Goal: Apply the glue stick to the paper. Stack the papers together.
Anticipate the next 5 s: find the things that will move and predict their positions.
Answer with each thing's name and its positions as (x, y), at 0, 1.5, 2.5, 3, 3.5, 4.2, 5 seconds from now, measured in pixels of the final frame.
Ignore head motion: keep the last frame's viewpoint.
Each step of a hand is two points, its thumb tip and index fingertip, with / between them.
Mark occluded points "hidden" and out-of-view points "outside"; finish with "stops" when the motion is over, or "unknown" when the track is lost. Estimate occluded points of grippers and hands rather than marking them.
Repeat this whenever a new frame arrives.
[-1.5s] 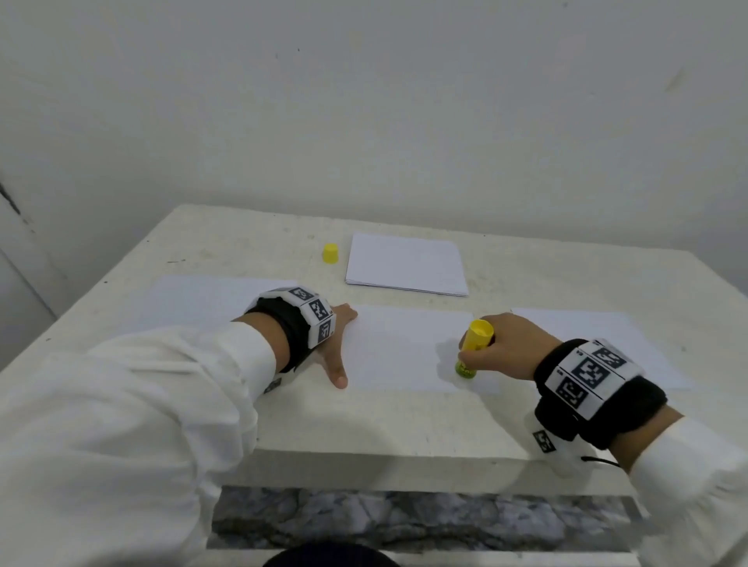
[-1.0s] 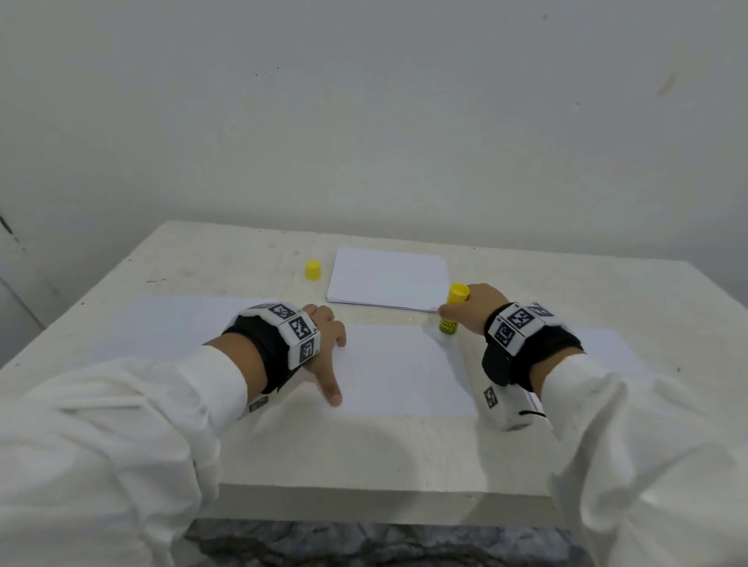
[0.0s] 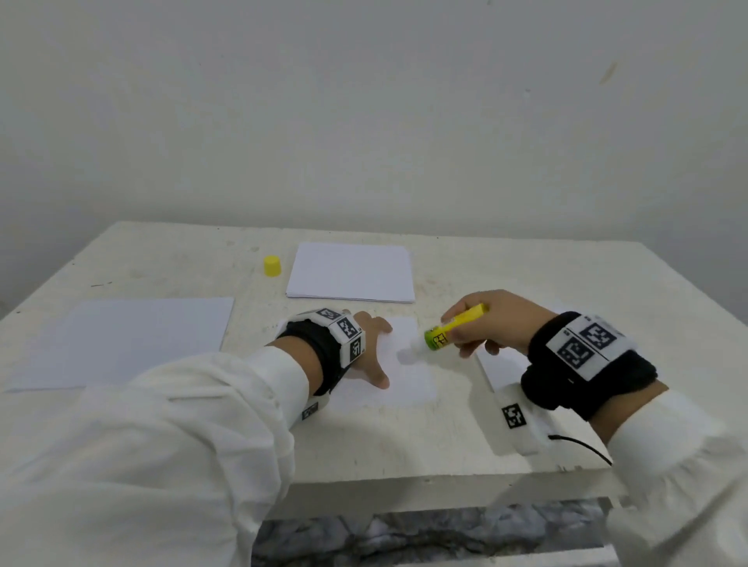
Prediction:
yellow glue stick: (450, 330) (443, 281) stops
white paper sheet: (131, 339) (131, 339) (148, 340) (147, 328) (126, 325) (121, 327) (129, 327)
left hand: (387, 384)/(384, 326) (249, 369)/(229, 373) (114, 372)/(95, 340) (114, 373)/(90, 334) (77, 329)/(56, 288) (66, 308)/(28, 308) (58, 344)/(57, 351)
right hand: (449, 341)/(444, 329) (323, 330)/(339, 342) (163, 358)/(211, 316) (169, 345)/(194, 332) (133, 357)/(150, 347) (147, 356)/(161, 345) (171, 331)/(209, 324)

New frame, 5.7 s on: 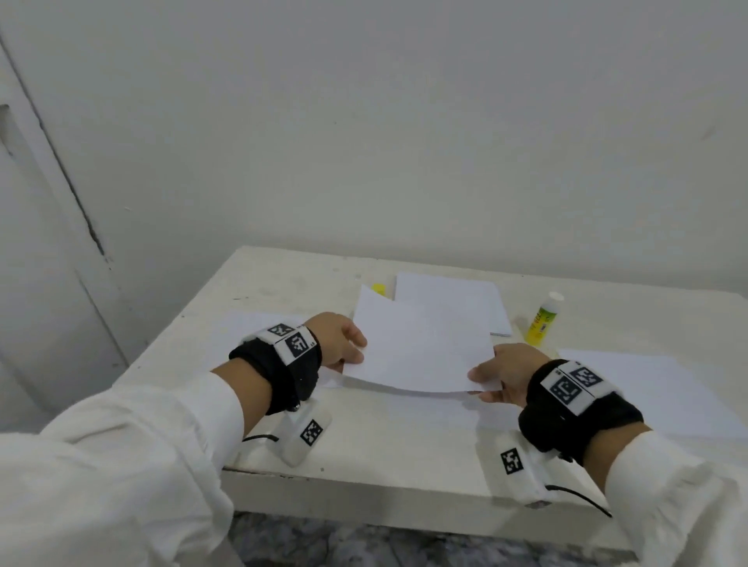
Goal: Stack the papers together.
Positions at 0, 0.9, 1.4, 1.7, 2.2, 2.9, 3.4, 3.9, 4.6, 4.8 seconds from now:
white paper sheet: (423, 344) (463, 377) (465, 379) (466, 379) (467, 380) (448, 383) (443, 385) (483, 390) (450, 384) (438, 383)
left hand: (359, 358)/(360, 345) (403, 402)/(407, 387) (401, 406)/(407, 388) (401, 405)/(408, 389) (401, 406)/(407, 389) (400, 406)/(402, 353) (396, 405)/(401, 336) (501, 428)/(480, 343) (407, 414)/(401, 340) (406, 414)/(400, 345)
right hand: (475, 386)/(473, 373) (523, 417)/(524, 409) (527, 409)/(537, 405) (531, 412)/(539, 408) (535, 418)/(539, 406) (485, 412)/(492, 376) (479, 421)/(472, 345) (509, 436)/(493, 361) (475, 417)/(450, 365) (414, 423)/(394, 364)

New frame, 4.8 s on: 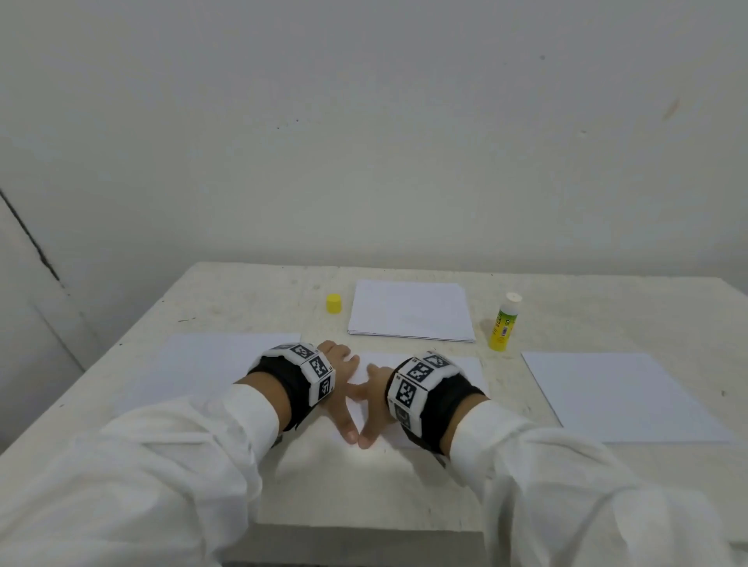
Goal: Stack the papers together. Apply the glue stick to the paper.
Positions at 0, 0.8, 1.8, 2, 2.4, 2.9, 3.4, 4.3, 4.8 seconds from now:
white paper sheet: (392, 397) (407, 398) (410, 319) (409, 311) stops
white paper sheet: (619, 395) (619, 395) (619, 395) (619, 395) (619, 395) (612, 397) (621, 398) (660, 400) (647, 391)
left hand: (354, 436)/(353, 358) (358, 415)/(358, 341) (371, 325)/(365, 313) (385, 326)/(378, 302) (535, 397)/(517, 373) (580, 416)/(522, 361) (582, 417)/(539, 352) (584, 417)/(596, 407) (575, 414)/(557, 378)
right hand: (363, 445)/(346, 379) (477, 451)/(458, 362) (445, 339)/(458, 326) (444, 330)/(454, 321) (600, 401)/(634, 404) (625, 436)/(665, 430) (638, 434)/(671, 426) (620, 447)/(596, 435) unknown

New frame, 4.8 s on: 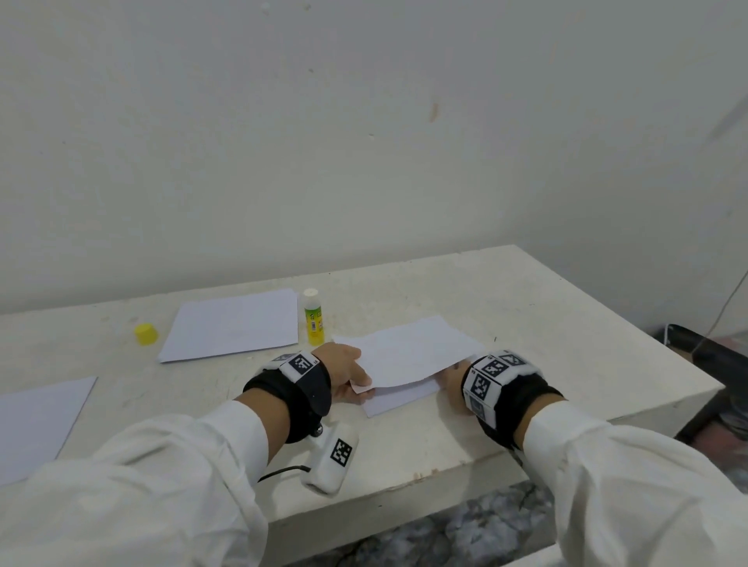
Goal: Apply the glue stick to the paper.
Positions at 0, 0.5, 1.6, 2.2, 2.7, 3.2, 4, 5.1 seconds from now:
yellow glue stick: (313, 317) (313, 317) (193, 349) (236, 350) (211, 349) (121, 417) (285, 349) (301, 347)
white paper sheet: (409, 353) (317, 406) (282, 427) stops
left hand: (365, 389)/(361, 359) (233, 428)/(246, 398) (150, 455)/(177, 412) (153, 461)/(178, 408) (144, 477)/(176, 375) (137, 488)/(178, 394) (154, 483)/(176, 400) (261, 429)/(269, 370)

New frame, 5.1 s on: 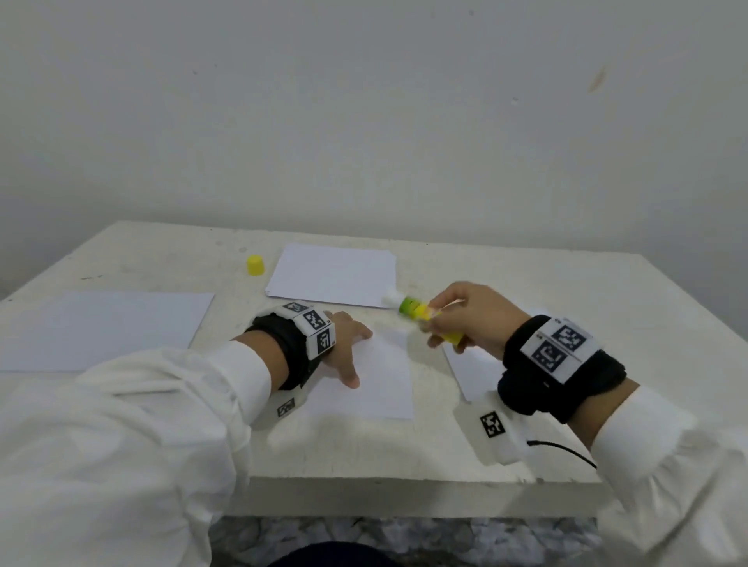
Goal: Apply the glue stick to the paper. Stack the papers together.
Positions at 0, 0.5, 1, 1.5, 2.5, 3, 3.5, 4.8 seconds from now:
yellow glue stick: (423, 314) (424, 283) (418, 288) stops
white paper sheet: (103, 329) (103, 329) (103, 329) (103, 329) (103, 329) (130, 331) (124, 334) (94, 326)
left hand: (356, 382)/(366, 327) (356, 385)/(362, 341) (349, 376)/(355, 334) (249, 382)/(269, 347) (225, 377)/(250, 354) (88, 347)/(101, 305) (74, 355)/(88, 305) (60, 300)/(42, 297)
right hand: (425, 322)/(431, 313) (416, 298)/(427, 285) (420, 323)/(430, 321) (287, 384)/(296, 334) (252, 323)/(277, 312) (162, 335)/(217, 310) (160, 346)/(210, 308) (147, 339)/(151, 330)

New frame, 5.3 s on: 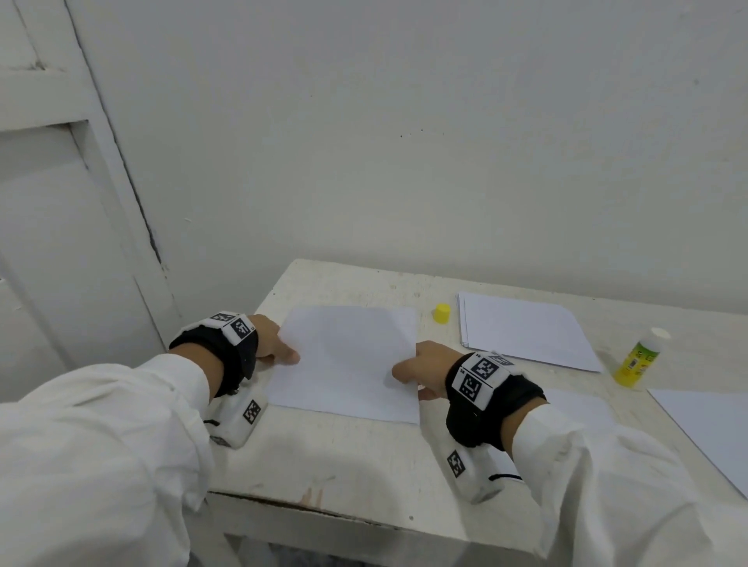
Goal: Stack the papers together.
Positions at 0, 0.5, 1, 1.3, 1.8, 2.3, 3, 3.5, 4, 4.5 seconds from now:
white paper sheet: (346, 361) (345, 366) (414, 348) (544, 388) (553, 427) (551, 433) (553, 433) (551, 434) (540, 435) (495, 426)
left hand: (297, 360)/(277, 359) (293, 379)/(280, 378) (344, 355)/(342, 334) (459, 397)/(470, 386) (467, 439)/(474, 418) (464, 445)/(473, 421) (466, 442)/(473, 419) (466, 443)/(473, 419) (469, 447)/(473, 397) (462, 446)/(462, 383)
right hand: (395, 375)/(388, 371) (391, 379)/(395, 378) (470, 379)/(482, 368) (610, 434)/(631, 414) (631, 483)/(639, 473) (630, 489)/(642, 469) (639, 486)/(653, 477) (641, 493)/(661, 483) (621, 484)/(619, 424) (497, 466)/(489, 382)

